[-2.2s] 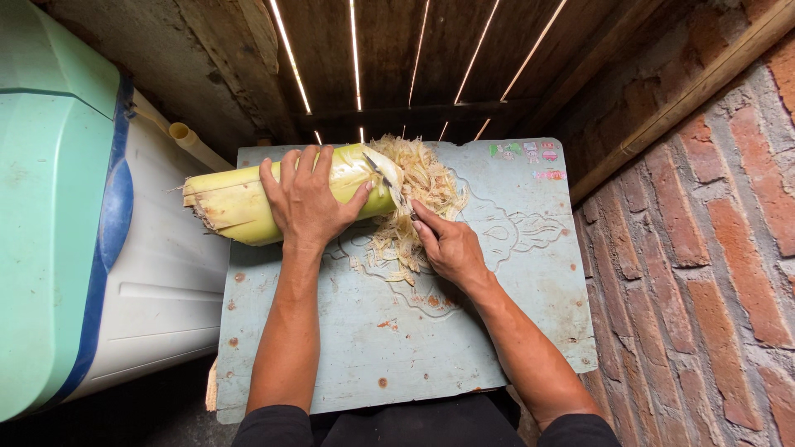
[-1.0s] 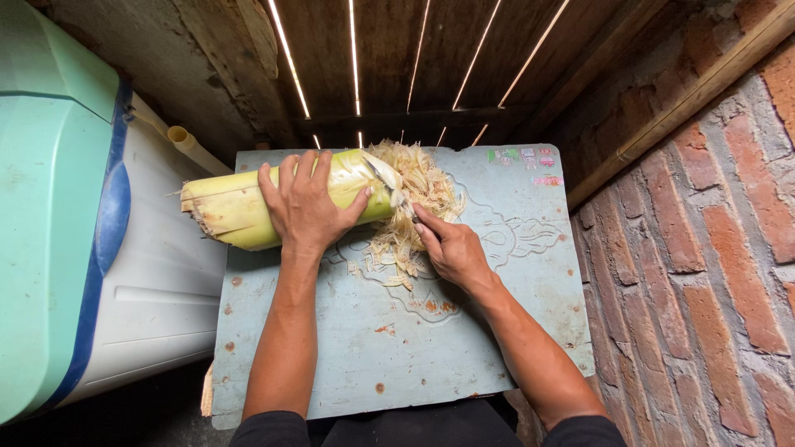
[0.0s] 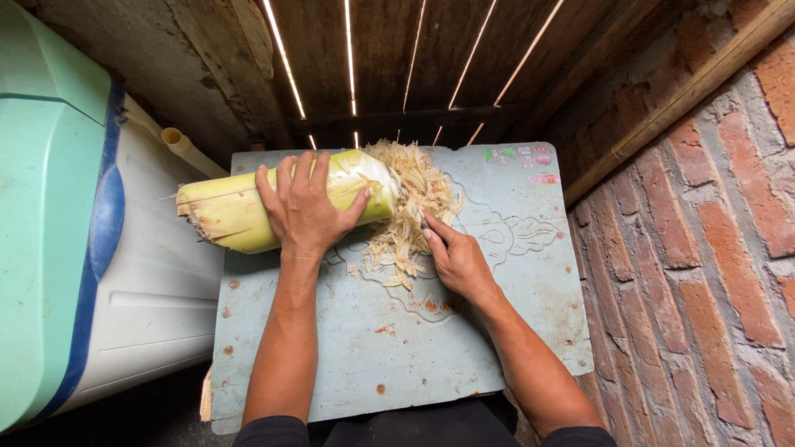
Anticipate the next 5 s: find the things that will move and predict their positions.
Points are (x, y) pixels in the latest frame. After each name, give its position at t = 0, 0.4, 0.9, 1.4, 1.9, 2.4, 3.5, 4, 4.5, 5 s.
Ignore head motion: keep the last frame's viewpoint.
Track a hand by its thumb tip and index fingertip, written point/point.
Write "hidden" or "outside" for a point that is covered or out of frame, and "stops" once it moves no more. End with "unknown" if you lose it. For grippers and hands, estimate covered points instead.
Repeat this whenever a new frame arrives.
metal knife: (411, 211) (403, 202) (395, 199) (399, 202) (400, 199) (393, 197) (393, 194) (395, 192) (403, 191) (393, 190)
right hand: (425, 227)/(422, 205) (418, 225)/(414, 202) (415, 227)/(410, 204) (412, 223)/(409, 198) (415, 221)/(410, 198) (412, 222)/(405, 201) (412, 217)/(407, 197) (414, 215)/(409, 195) (420, 212)/(416, 192) (415, 221)/(408, 202)

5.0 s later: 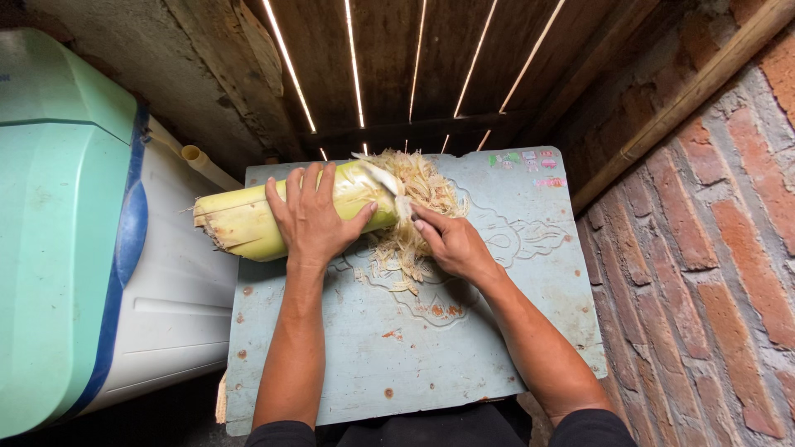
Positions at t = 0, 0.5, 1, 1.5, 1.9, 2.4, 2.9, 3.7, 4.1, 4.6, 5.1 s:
yellow-green banana stem: (296, 211) (300, 209) (297, 207) (296, 206) (295, 207) (296, 210) (297, 209) (298, 208) (298, 207) (303, 201) (308, 196)
metal knife: (399, 197) (402, 212) (379, 192) (373, 185) (396, 201) (399, 202) (404, 199) (400, 188) (398, 174) (405, 186) (407, 207)
left hand: (375, 206)/(331, 165) (366, 195)/(333, 164) (366, 194)/(332, 165) (367, 193)/(334, 165) (367, 194)/(333, 165) (367, 195)/(334, 166) (369, 195)/(335, 167) (370, 196)/(335, 166) (369, 196)/(335, 166) (358, 236)/(346, 152) (359, 232)/(332, 149)
right hand: (420, 227)/(414, 209) (428, 239)/(419, 217) (403, 223)/(397, 203) (395, 212)/(391, 192) (416, 229)/(411, 209) (418, 228)/(413, 210) (425, 223)/(420, 206) (423, 212)/(419, 196) (421, 203)/(418, 188) (424, 222)/(427, 194) (427, 241)/(420, 216)

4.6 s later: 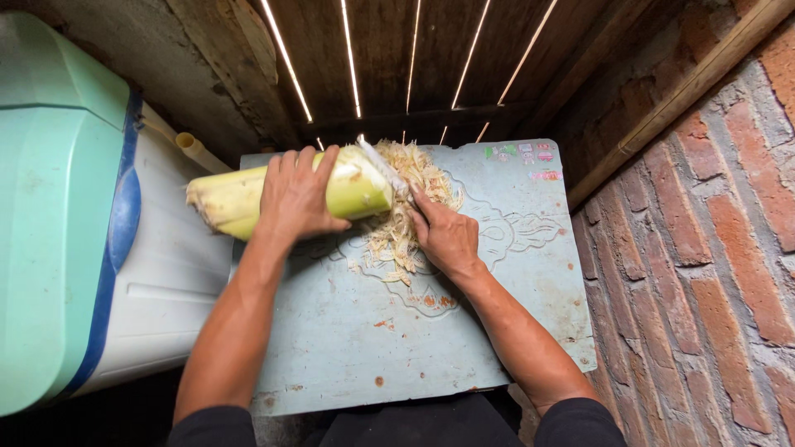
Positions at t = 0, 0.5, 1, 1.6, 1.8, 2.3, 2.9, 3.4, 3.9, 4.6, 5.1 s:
metal knife: (394, 178) (394, 198) (393, 201) (384, 184) (392, 194) (395, 202) (388, 191) (388, 208) (391, 205) (386, 192) (383, 182)
left hand: (346, 228)/(333, 143) (347, 224)/(320, 141) (364, 217)/(318, 159) (363, 221)/(316, 156) (360, 186)/(319, 159) (358, 187)/(318, 156) (358, 186)/(318, 156) (362, 197)/(322, 150) (366, 194)/(324, 150) stops
right hand: (412, 214)/(415, 186) (415, 232)/(408, 208) (411, 230)/(405, 206) (404, 214)/(400, 193) (408, 222)/(403, 198) (418, 235)/(412, 214) (408, 219)/(403, 199) (408, 240)/(403, 214) (410, 233)/(404, 209) (409, 223)/(402, 200) (406, 212)/(400, 191)

